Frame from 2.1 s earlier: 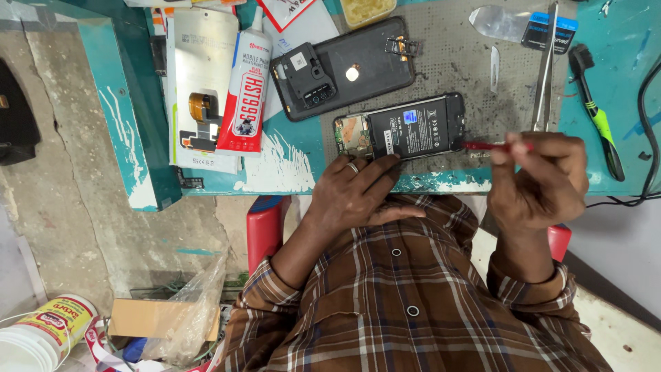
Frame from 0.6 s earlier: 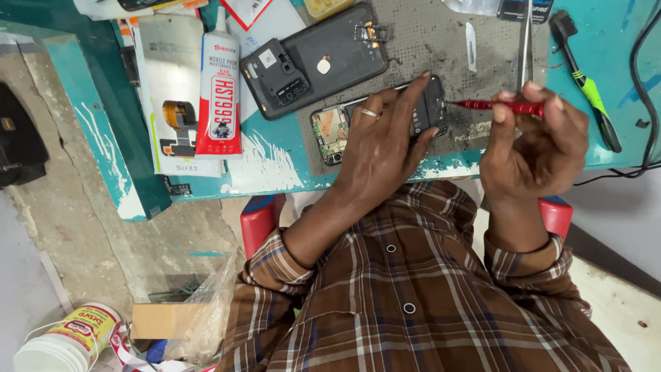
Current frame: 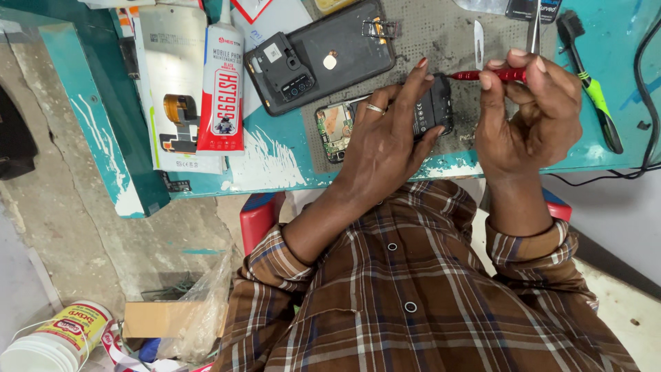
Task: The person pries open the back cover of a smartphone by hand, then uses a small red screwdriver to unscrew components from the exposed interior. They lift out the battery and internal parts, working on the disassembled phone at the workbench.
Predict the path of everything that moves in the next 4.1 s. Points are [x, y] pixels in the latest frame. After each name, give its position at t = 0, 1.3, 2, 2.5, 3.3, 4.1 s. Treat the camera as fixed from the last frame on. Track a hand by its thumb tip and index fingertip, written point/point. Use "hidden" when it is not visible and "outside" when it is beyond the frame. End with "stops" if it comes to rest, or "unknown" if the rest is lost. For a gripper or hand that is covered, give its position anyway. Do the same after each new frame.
small red screwdriver: [492, 75] [458, 60] [472, 43] [454, 58] [452, 59] [460, 49]
right hand: [488, 74]/[533, 62] [444, 65]/[464, 49] [458, 51]/[485, 8] [437, 61]/[463, 21] [451, 57]/[464, 40] [469, 37]/[476, 25]

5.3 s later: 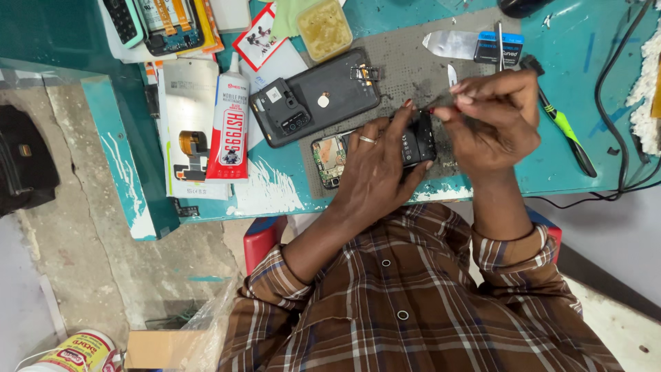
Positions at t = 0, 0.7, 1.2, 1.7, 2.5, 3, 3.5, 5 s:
small red screwdriver: [438, 107] [445, 101] [451, 113] [447, 101] [484, 108] [471, 168] [466, 168] [444, 152]
left hand: [426, 164]/[405, 100] [426, 166]/[404, 104] [423, 166]/[416, 113] [429, 166]/[414, 104] [426, 175]/[403, 112] [427, 176]/[398, 114] [427, 175]/[398, 113] [415, 179]/[398, 116]
right hand: [442, 105]/[462, 89] [449, 93]/[462, 79] [431, 113]/[458, 93] [448, 104]/[471, 77] [495, 103]/[539, 84] [465, 169]/[498, 166] [460, 170]/[492, 167] [422, 167]/[432, 136]

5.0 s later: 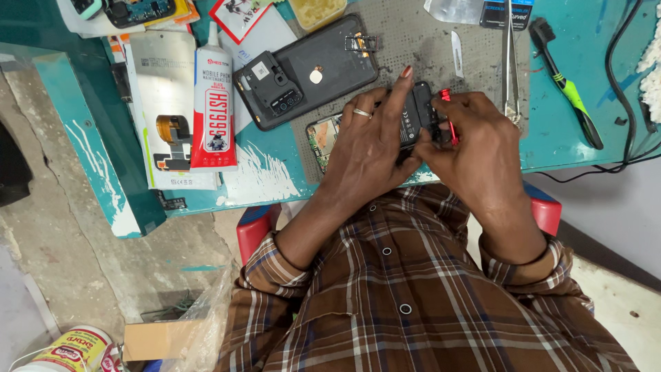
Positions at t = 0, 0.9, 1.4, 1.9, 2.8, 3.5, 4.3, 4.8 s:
small red screwdriver: [449, 117] [434, 122] [442, 123] [461, 126] [452, 132] [495, 74] [467, 82] [467, 82]
small black phone speaker cover: [427, 107] [423, 103] [426, 107] [388, 99] [313, 72] [322, 67] stops
left hand: [417, 149]/[400, 77] [423, 142]/[399, 73] [423, 142]/[396, 66] [396, 132]/[350, 52] [332, 69]/[294, 64] [293, 139]/[269, 115] [332, 180]/[313, 161] [330, 149]/[319, 139]
right hand: [425, 136]/[436, 100] [423, 126]/[429, 100] [426, 125]/[434, 101] [468, 113]/[475, 102] [458, 124]/[467, 110] [507, 82]/[536, 88] [382, 166]/[412, 72] [410, 174]/[460, 91]

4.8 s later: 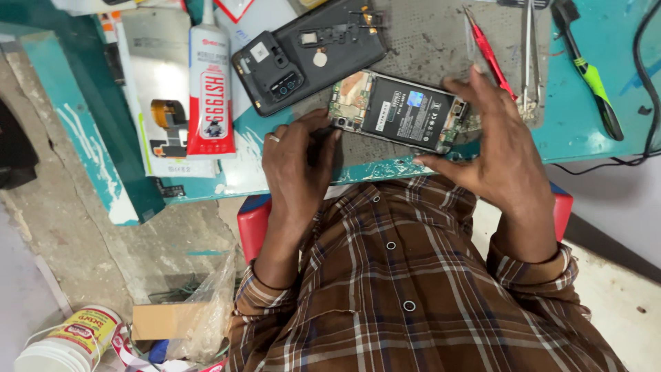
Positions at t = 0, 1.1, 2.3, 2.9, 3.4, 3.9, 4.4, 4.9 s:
opened smartphone with exposed battery: [397, 111] [395, 114] [408, 122] [408, 122] [409, 124] stops
left hand: [335, 134]/[323, 123] [328, 136]/[325, 120] [369, 155]/[350, 115] [379, 154]/[353, 104] [383, 153]/[352, 103] [384, 156]/[354, 107] [437, 164]/[440, 103] [442, 167]/[445, 102]
right hand: [421, 162]/[483, 70] [399, 153]/[443, 80] [432, 159]/[464, 103] [445, 181]/[454, 159] [472, 173]/[465, 118] [486, 174]/[479, 123] [475, 181]/[483, 118] [525, 162]/[497, 119]

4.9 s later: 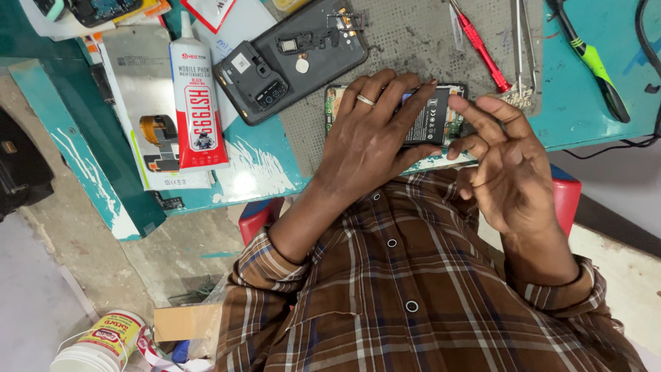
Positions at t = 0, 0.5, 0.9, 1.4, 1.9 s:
left hand: [434, 154]/[430, 86] [322, 162]/[295, 141] [341, 175]/[327, 154] [381, 173]/[355, 123] [398, 142]/[389, 100]
right hand: [518, 144]/[487, 100] [495, 105]/[516, 77] [409, 159]/[424, 90] [400, 167]/[466, 117] [409, 117]/[417, 106]

